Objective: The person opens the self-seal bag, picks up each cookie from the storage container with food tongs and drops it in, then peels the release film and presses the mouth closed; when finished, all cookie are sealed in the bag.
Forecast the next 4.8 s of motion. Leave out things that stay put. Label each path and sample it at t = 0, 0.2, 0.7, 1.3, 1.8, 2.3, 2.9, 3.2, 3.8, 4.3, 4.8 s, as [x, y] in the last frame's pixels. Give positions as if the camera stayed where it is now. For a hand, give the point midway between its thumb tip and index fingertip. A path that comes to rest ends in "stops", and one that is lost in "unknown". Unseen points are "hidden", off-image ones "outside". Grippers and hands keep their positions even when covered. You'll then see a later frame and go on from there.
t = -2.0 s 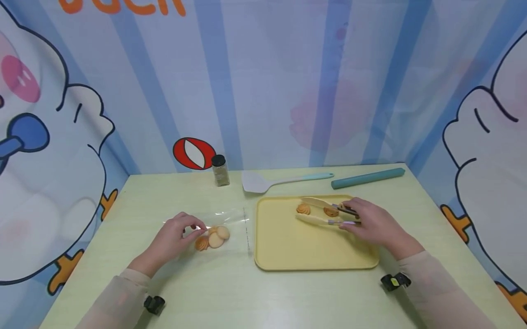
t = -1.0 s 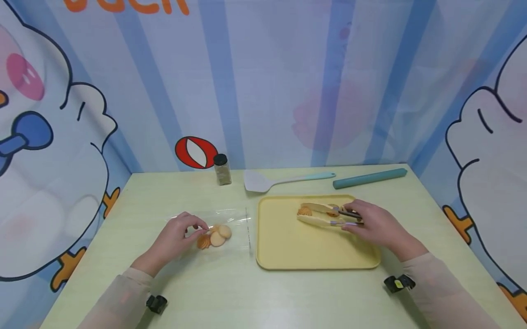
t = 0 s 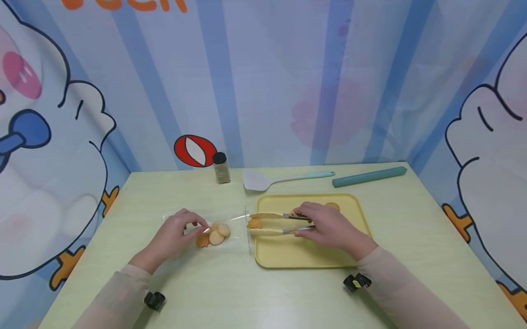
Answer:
yellow food tongs: [287, 224] [278, 226] [259, 228] [253, 230] [272, 230] [310, 222] [354, 213] [364, 212] stops
round golden cookie: [255, 223] [247, 227] [229, 232] [223, 234] stops
right hand: [291, 220] [282, 221] [265, 223] [260, 224] [277, 225] [313, 219] [354, 212] [364, 212] stops

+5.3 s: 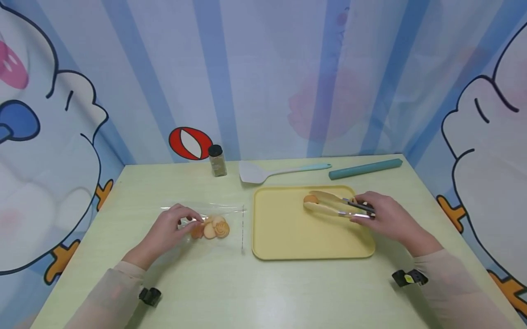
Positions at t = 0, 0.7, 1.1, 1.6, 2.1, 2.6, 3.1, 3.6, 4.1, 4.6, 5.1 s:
yellow food tongs: [344, 207] [297, 217] [280, 222] [260, 224] [247, 222] [245, 220] [270, 220] [320, 214] [374, 209] [401, 214] [404, 218]
round cookie with dark spots: [310, 200] [263, 214] [247, 222] [227, 226] [216, 223] stops
right hand: [345, 208] [301, 215] [285, 219] [267, 220] [255, 218] [252, 216] [276, 218] [322, 212] [373, 209] [396, 214] [399, 219]

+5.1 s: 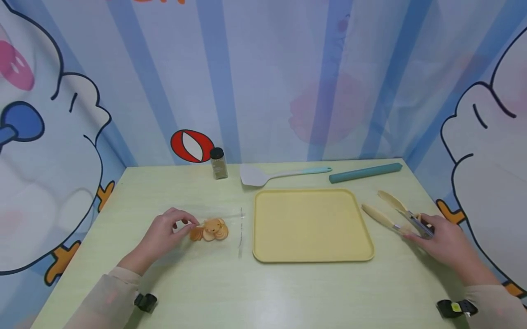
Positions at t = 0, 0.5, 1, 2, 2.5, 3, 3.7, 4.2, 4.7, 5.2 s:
left hand: [202, 220] [203, 220] [202, 220] [205, 219] [206, 219] [210, 219] [228, 209] stops
right hand: [399, 222] [402, 224] [379, 212] [301, 206] [268, 208] [249, 208] [241, 208] stops

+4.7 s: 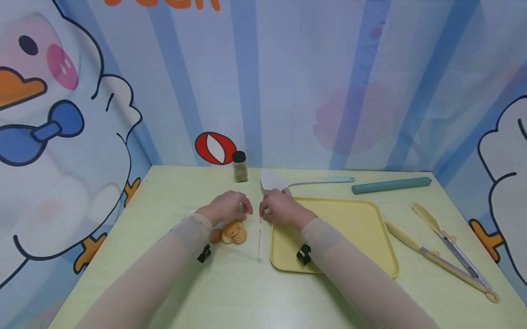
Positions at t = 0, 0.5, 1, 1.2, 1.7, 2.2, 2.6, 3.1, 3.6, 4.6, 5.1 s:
thin release film strip: [260, 236] [260, 237] [259, 236] [260, 236] [259, 237] [259, 237] [260, 238] [259, 237] [257, 242] [266, 261] [263, 279]
right hand: [262, 213] [261, 213] [263, 211] [261, 212] [263, 210] [260, 210] [262, 212] [267, 216] [272, 230] [281, 269] [287, 287]

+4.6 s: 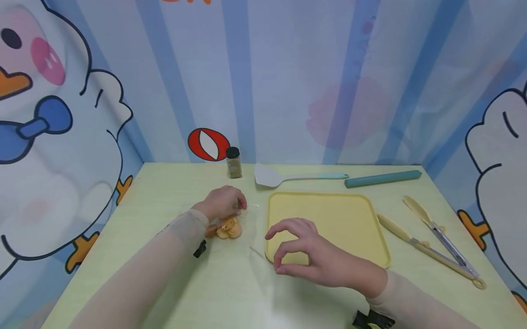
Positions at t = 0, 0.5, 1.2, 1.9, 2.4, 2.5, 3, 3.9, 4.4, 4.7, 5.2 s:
clear self-seal bag: [224, 229] [224, 230] [224, 230] [224, 230] [224, 230] [224, 230] [225, 228] [220, 227] [214, 228] stops
thin release film strip: [259, 255] [257, 273] [286, 281] [296, 289] stops
left hand: [244, 208] [244, 207] [244, 207] [244, 208] [243, 207] [243, 205] [244, 202] [230, 198] [211, 199] [205, 201] [204, 202]
right hand: [275, 263] [281, 280] [312, 288] [318, 275] [300, 251] [299, 249] [296, 243] [276, 225] [255, 215] [247, 212] [242, 208]

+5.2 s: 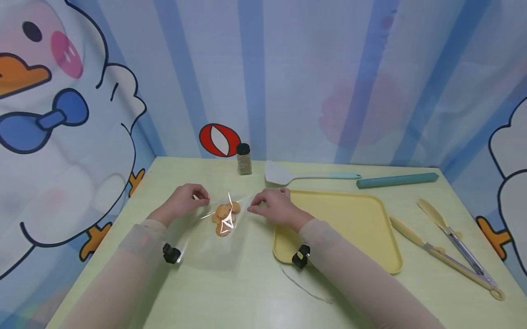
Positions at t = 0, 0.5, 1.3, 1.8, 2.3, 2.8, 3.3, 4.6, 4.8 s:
clear self-seal bag: [221, 225] [221, 225] [234, 209] [242, 203] [240, 203] [241, 203] stops
left hand: [213, 198] [211, 198] [208, 183] [210, 179] [211, 180] [211, 181] [211, 179] [211, 177] [215, 177]
right hand: [251, 206] [250, 205] [264, 192] [273, 186] [266, 186] [271, 183] stops

